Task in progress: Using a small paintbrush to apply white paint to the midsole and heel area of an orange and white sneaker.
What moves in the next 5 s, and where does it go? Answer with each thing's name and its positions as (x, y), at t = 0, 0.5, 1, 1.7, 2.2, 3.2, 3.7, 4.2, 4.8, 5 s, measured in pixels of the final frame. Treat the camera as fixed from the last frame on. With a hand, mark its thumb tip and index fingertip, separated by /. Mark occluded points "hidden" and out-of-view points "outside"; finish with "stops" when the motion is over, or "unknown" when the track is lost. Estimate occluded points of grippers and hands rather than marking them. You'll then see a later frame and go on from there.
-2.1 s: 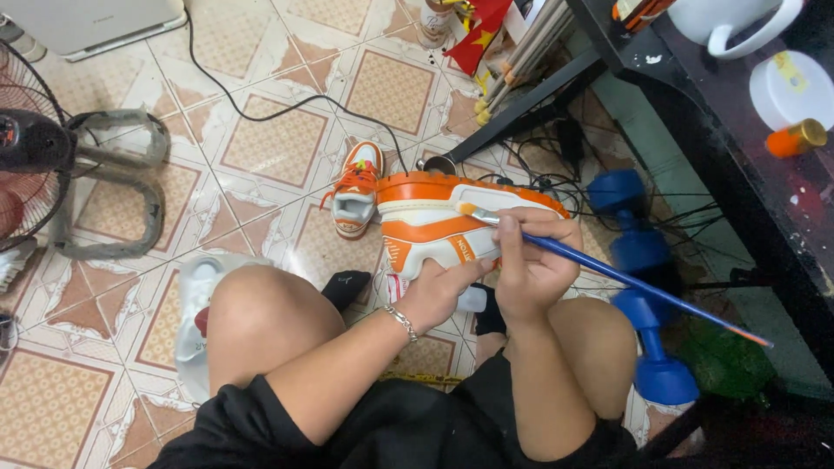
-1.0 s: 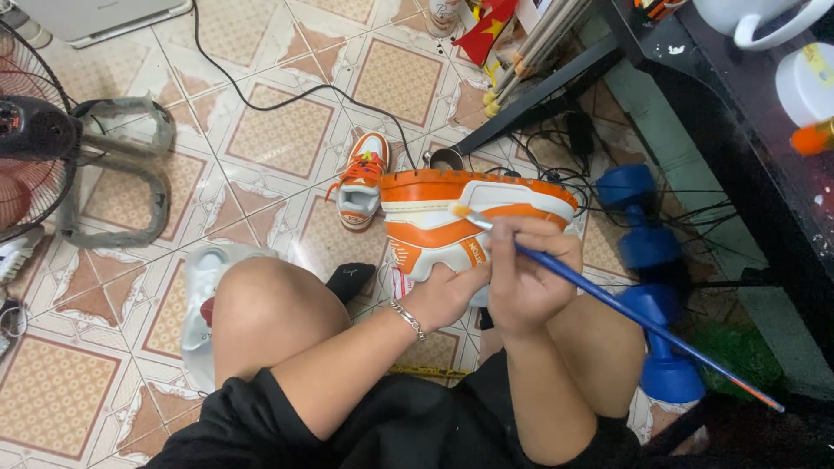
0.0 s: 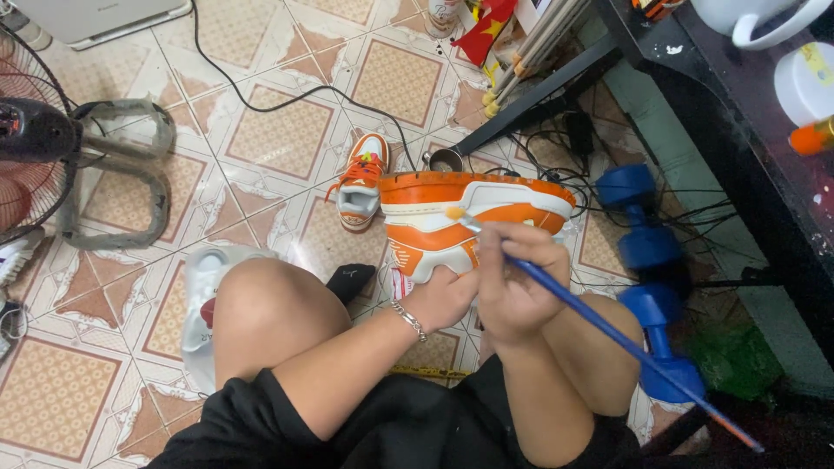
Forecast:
orange and white sneaker: (464, 221) (462, 219) (463, 220) (463, 219) (463, 220) (464, 220) (468, 218) (416, 186) stops
blue-handled paintbrush: (603, 328) (620, 320) (642, 316) (648, 310) (651, 313) (631, 316) (622, 327) outside outside outside
left hand: (488, 266)/(482, 292) (490, 268)/(493, 283) (495, 275)/(498, 272) (485, 278)/(491, 264) (478, 275)/(495, 262) (484, 272)/(488, 265) (492, 271)/(498, 271) (451, 228)/(446, 226) (421, 238)/(396, 232) (413, 235)/(399, 223)
right hand: (487, 225)/(510, 252) (511, 219)/(532, 247) (525, 218)/(543, 241) (508, 220)/(530, 247) (509, 225)/(534, 252) (497, 227)/(516, 253) (505, 227)/(528, 256) outside outside outside

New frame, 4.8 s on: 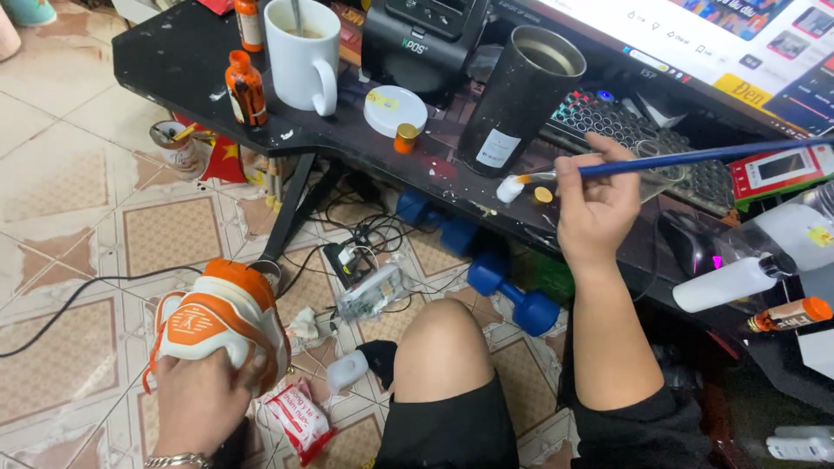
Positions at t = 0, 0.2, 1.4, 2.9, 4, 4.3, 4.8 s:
orange and white sneaker: (224, 319) (222, 318) (232, 330) (206, 378) (214, 385) (222, 384) (221, 384)
blue-handled paintbrush: (678, 159) (679, 148) hidden (366, 325) (345, 332) (340, 334) (337, 334)
left hand: (257, 361)/(234, 372) (247, 364)/(231, 362) (195, 297)/(181, 343) (206, 310)/(183, 371) (193, 304)/(189, 362) (192, 298)/(192, 350) (193, 297)/(197, 349)

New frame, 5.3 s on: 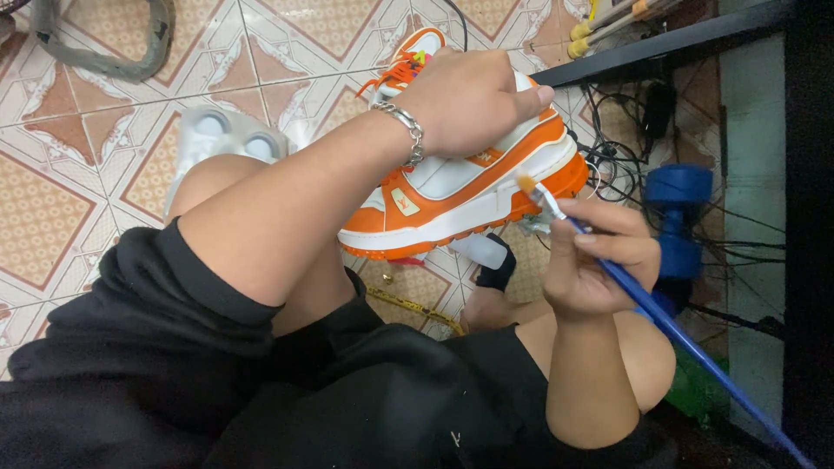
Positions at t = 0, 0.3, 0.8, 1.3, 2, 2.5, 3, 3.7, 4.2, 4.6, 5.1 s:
blue-handled paintbrush: (665, 322) (669, 322) (676, 321) (697, 324) (713, 328) (730, 325) (681, 352) (686, 344) (654, 348) (651, 347) (628, 351)
left hand: (543, 91)/(479, 133) (545, 93)/(479, 138) (547, 98)/(475, 146) (547, 106)/(471, 152) (549, 117)/(466, 157) (543, 128)/(459, 154) (536, 140)/(459, 153) (535, 137)/(461, 152) (533, 135)/(465, 147) (532, 119)/(463, 146) (532, 120)/(459, 145)
right hand: (554, 219)/(594, 241) (562, 217)/(601, 239) (567, 217)/(608, 239) (592, 213)/(629, 236) (602, 215)/(641, 237) (613, 203)/(647, 230) (562, 207)/(589, 229) (553, 209)/(586, 228) (558, 205)/(578, 228) (552, 208)/(574, 231) (528, 225)/(554, 245)

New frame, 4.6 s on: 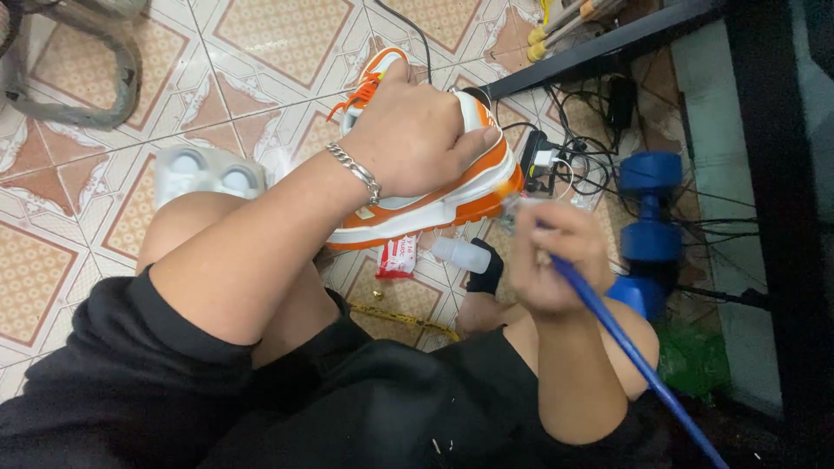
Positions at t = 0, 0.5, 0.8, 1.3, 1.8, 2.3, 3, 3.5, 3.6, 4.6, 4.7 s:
blue-handled paintbrush: (620, 339) (601, 346) (670, 331) (691, 269) (684, 294) (677, 318) (656, 345) (689, 326) (688, 307) stops
left hand: (487, 131)/(425, 163) (487, 132)/(421, 163) (493, 140)/(418, 170) (496, 159)/(418, 178) (493, 166)/(420, 180) (493, 165)/(421, 181) (495, 142)/(418, 174) (494, 146)/(416, 177) stops
right hand: (515, 214)/(535, 234) (494, 233)/(519, 249) (541, 223)/(576, 244) (562, 210)/(596, 225) (547, 202)/(574, 216) (534, 212)/(564, 227) (515, 235)/(549, 249) (555, 215)/(590, 234) (561, 224)/(596, 239) (565, 223)/(601, 241) (557, 220)/(594, 236)

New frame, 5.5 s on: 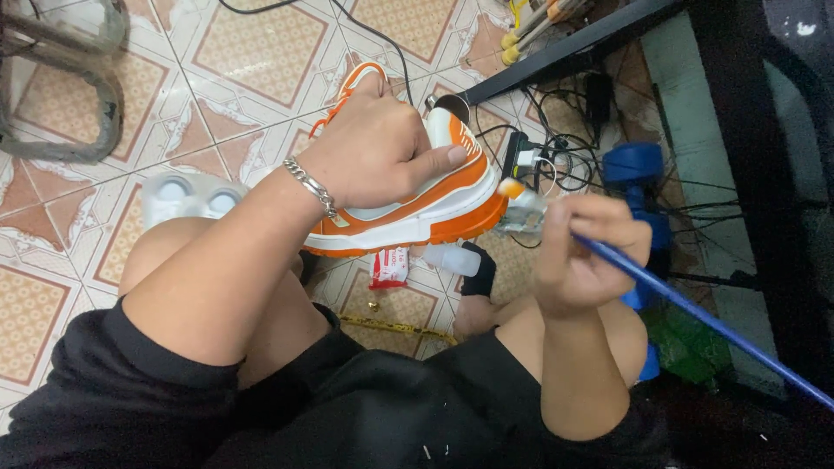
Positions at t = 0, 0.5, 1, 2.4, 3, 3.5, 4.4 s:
orange and white sneaker: (410, 206) (410, 211) (406, 176) outside (431, 109) (440, 134) (470, 163)
blue-handled paintbrush: (674, 300) (672, 284) (714, 292) outside outside outside hidden
left hand: (459, 151)/(388, 186) (461, 162)/(387, 189) (442, 89)/(381, 147) outside (409, 44)/(400, 87) (439, 105)/(419, 131) (496, 118)/(466, 99)
right hand: (549, 210)/(580, 230) (544, 215)/(576, 229) (644, 191)/(662, 214) outside outside outside unknown

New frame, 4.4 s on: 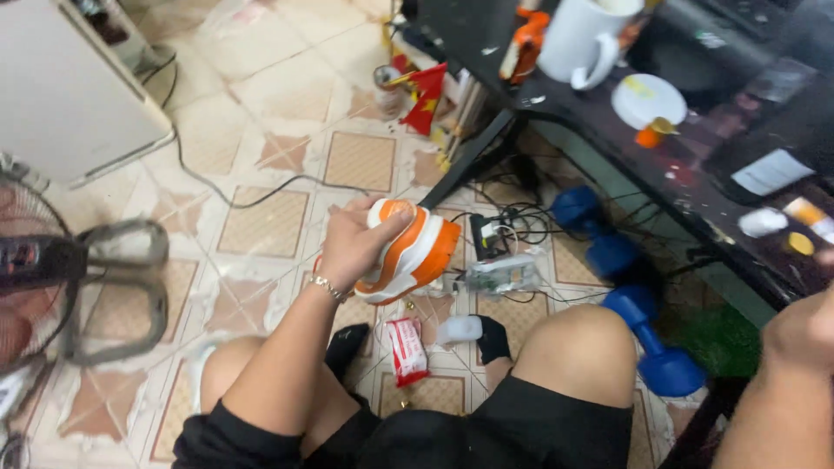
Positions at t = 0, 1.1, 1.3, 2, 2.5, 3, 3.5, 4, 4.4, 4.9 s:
orange and white sneaker: (404, 250) (388, 246) (386, 245) (383, 247) (386, 244) stops
blue-handled paintbrush: hidden (514, 320) (515, 319) (493, 339) (486, 336) (475, 345) stops
left hand: (404, 216)/(390, 211) (395, 234)/(389, 233) (394, 233)/(389, 232) (390, 236)/(383, 238) stops

